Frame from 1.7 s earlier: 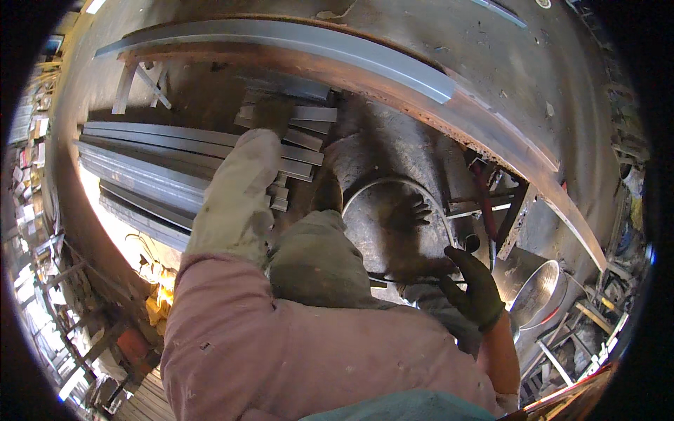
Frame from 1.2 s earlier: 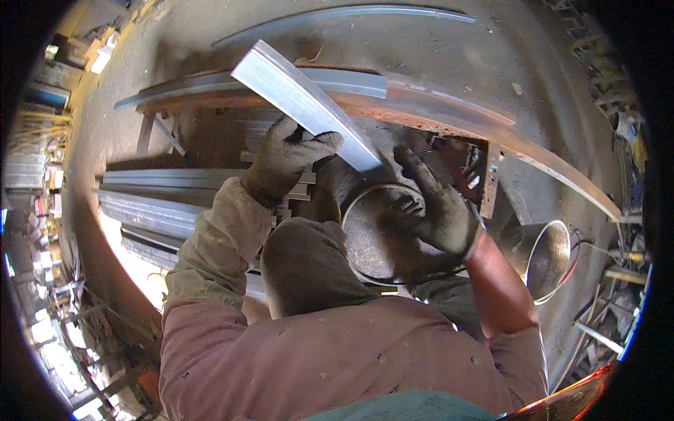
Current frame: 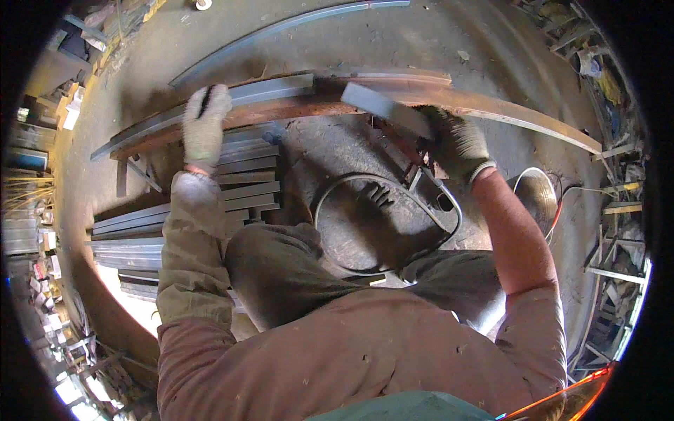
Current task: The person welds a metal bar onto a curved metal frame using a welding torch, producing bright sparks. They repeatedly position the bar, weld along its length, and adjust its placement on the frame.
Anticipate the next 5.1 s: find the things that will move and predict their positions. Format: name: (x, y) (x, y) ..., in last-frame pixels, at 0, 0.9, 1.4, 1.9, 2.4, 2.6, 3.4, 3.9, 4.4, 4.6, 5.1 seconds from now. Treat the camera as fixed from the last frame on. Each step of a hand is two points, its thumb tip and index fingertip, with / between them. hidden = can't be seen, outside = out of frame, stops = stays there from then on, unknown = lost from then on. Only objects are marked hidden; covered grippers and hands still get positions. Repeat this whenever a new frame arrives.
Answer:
long galvanized square steel tube: (200, 108) (232, 100) (266, 94) (274, 93) (276, 93) (273, 91) (283, 82) (281, 83) (247, 89) stops
short galvanized square steel tube: (395, 113) (428, 90) (417, 90) (425, 91) (423, 91) (422, 89) (423, 89) (427, 92) (458, 112) (396, 96) (578, 123)
left hand: (222, 90)/(220, 87) (268, 106)/(256, 79) (302, 107)/(287, 73) (311, 107)/(302, 73) (309, 105)/(305, 74) (313, 102)/(311, 70) (366, 139)/(369, 105) (345, 107)/(341, 76) (262, 105)/(264, 81) (260, 106)/(262, 81) (269, 102)/(269, 78)
right hand: (418, 139)/(418, 107) (421, 103)/(414, 68) (402, 105)/(398, 69) (405, 106)/(400, 70) (382, 107)/(377, 73) (372, 104)/(366, 70) (437, 133)/(445, 92) (438, 103)/(434, 79) (484, 133)/(473, 102) (424, 102)/(404, 88) (571, 118)/(560, 111)

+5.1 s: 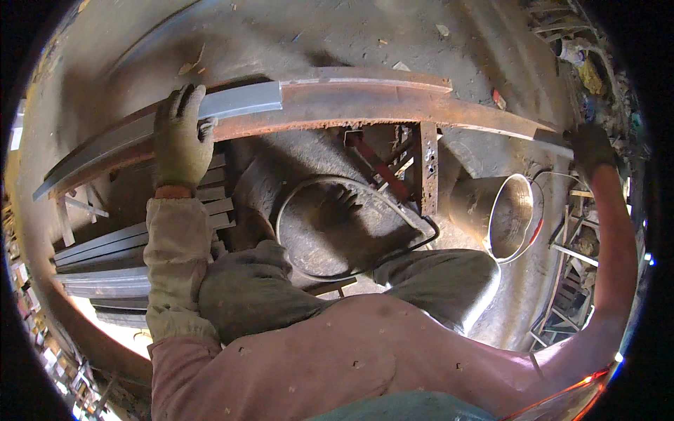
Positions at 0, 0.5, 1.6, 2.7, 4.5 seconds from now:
long galvanized square steel tube: (163, 119) (156, 126) (193, 107) (131, 138) (176, 117)
short galvanized square steel tube: (571, 145) (416, 97) (392, 91) (364, 90) (395, 89)
left hand: (199, 120)/(195, 88) (196, 120)/(190, 89) (267, 128)/(257, 88) (149, 126)/(148, 117) (246, 194)/(236, 146)
right hand: (565, 138)/(553, 126) (433, 113)/(414, 91) (386, 106)/(386, 64) (390, 104)/(387, 63) (385, 192)/(357, 146)

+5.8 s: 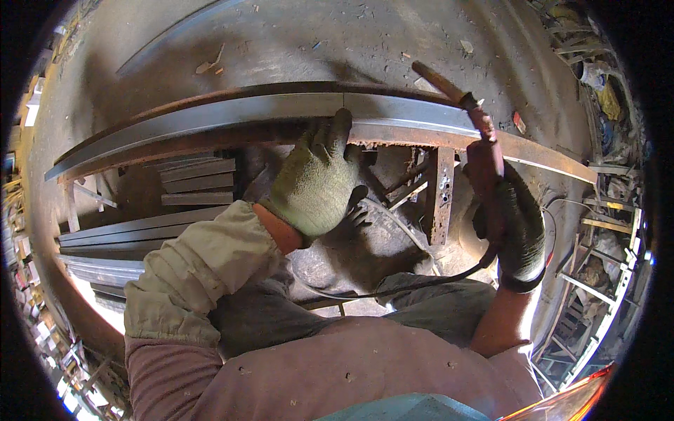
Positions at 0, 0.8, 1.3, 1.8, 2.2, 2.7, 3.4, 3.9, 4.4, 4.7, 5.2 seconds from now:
red-handled welding torch: (484, 153) (430, 142) (427, 135) (428, 139) (427, 138) (437, 132) (425, 138) (426, 138) (425, 172) (419, 175) (417, 178)
left hand: (354, 183)/(350, 142) (361, 195)/(353, 147) (357, 195)/(349, 148) (360, 194)/(354, 137) (359, 195)/(354, 142) (353, 188)/(349, 150) (350, 188)/(349, 146) (345, 173)/(351, 148) (387, 240)/(399, 166) (390, 251)/(402, 164) (395, 255)/(404, 157)
right hand: (499, 184)/(486, 166) (454, 164)/(430, 136) (446, 160)/(429, 134) (447, 164)/(427, 136) (448, 162)/(428, 135) (452, 147)/(443, 140) (444, 161)/(428, 133) (445, 161)/(429, 138) (444, 202)/(431, 179) (435, 203)/(421, 177) (432, 204)/(420, 175)

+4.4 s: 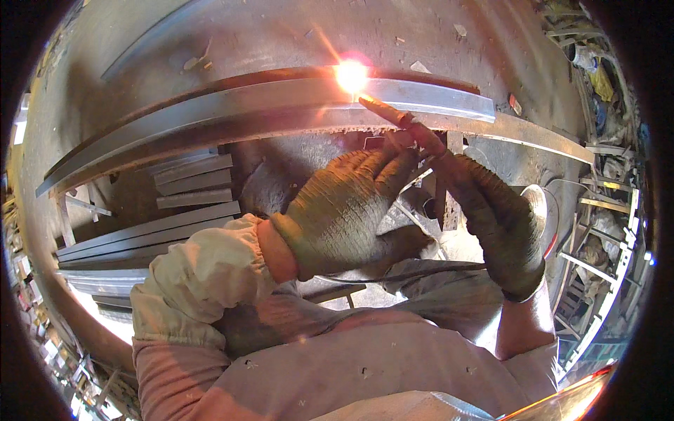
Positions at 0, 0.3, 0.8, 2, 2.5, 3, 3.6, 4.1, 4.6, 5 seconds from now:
red-handled welding torch: (440, 158) (435, 161) (433, 164) (432, 179) (397, 186) (393, 181) stops
left hand: (403, 229)/(413, 153) (408, 241)/(417, 150) (414, 245)/(419, 143) (418, 250)/(424, 164) (387, 247)/(385, 180) (388, 244)/(384, 177) (382, 245)/(381, 174) (388, 242)/(382, 179) (382, 245)/(379, 174) (373, 242)/(380, 170)
right hand: (462, 188)/(446, 165) (454, 190)/(436, 164) (450, 190)/(435, 161) (443, 203)/(422, 193) (402, 206)/(398, 192) (400, 206)/(397, 188) (400, 204)/(395, 190) (401, 206)/(401, 185) (394, 214)/(396, 195) (399, 204)/(398, 182)

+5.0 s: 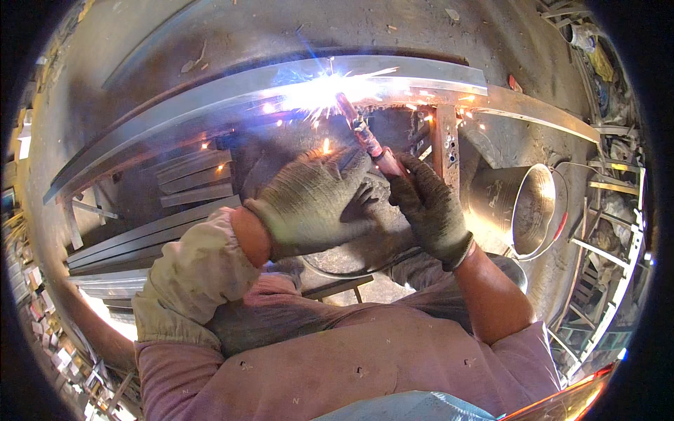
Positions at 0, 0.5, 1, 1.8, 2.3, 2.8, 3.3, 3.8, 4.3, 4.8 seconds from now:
long galvanized square steel tube: (192, 104) (187, 101) (191, 113) (179, 120) (176, 115) (182, 110) (183, 108) (184, 109) (191, 109) (191, 109)
short galvanized square steel tube: (415, 72) (415, 72) (420, 92) (424, 88) (428, 84) (433, 81) stops
red-handled welding torch: (385, 160) (460, 145) (476, 142) (486, 137) (486, 140) (481, 138) (464, 147) (432, 151) (417, 146) (414, 142)
left hand: (368, 222)/(371, 148) (239, 106)/(210, 76) (243, 122)/(218, 93) (246, 125)/(222, 83) (234, 113)/(218, 81) (234, 100)/(220, 74) (231, 107)/(223, 73) (246, 110)/(228, 63) (405, 229)/(404, 134) (402, 223)/(398, 127)
right hand: (395, 183)/(394, 161) (464, 167)/(455, 151) (480, 163)/(467, 148) (493, 161)/(478, 146) (493, 165)/(479, 147) (486, 161)/(473, 146) (464, 173)/(465, 145) (439, 184)/(441, 150) (426, 176)/(428, 147) (422, 170)/(419, 144)

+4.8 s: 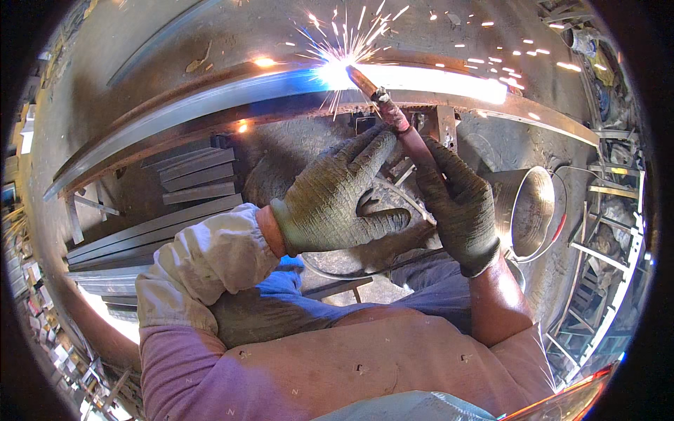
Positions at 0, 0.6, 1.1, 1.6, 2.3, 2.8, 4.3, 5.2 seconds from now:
red-handled welding torch: (413, 141) (412, 140) (410, 142) (410, 145) (409, 146) (408, 147) (408, 152) (408, 156)
left hand: (401, 219)/(397, 126) (399, 219)/(400, 128) (399, 223)/(398, 131) (395, 226)/(401, 128) (395, 227)/(402, 131) (393, 227)/(394, 136) (394, 231)/(398, 139) (387, 234)/(396, 141)
right hand: (420, 168)/(417, 143) (418, 169)/(420, 142) (417, 169)/(418, 146) (418, 173)/(417, 151) (419, 176)/(419, 150) (417, 178)/(416, 152) (414, 180)/(417, 154) (414, 185)/(418, 159)

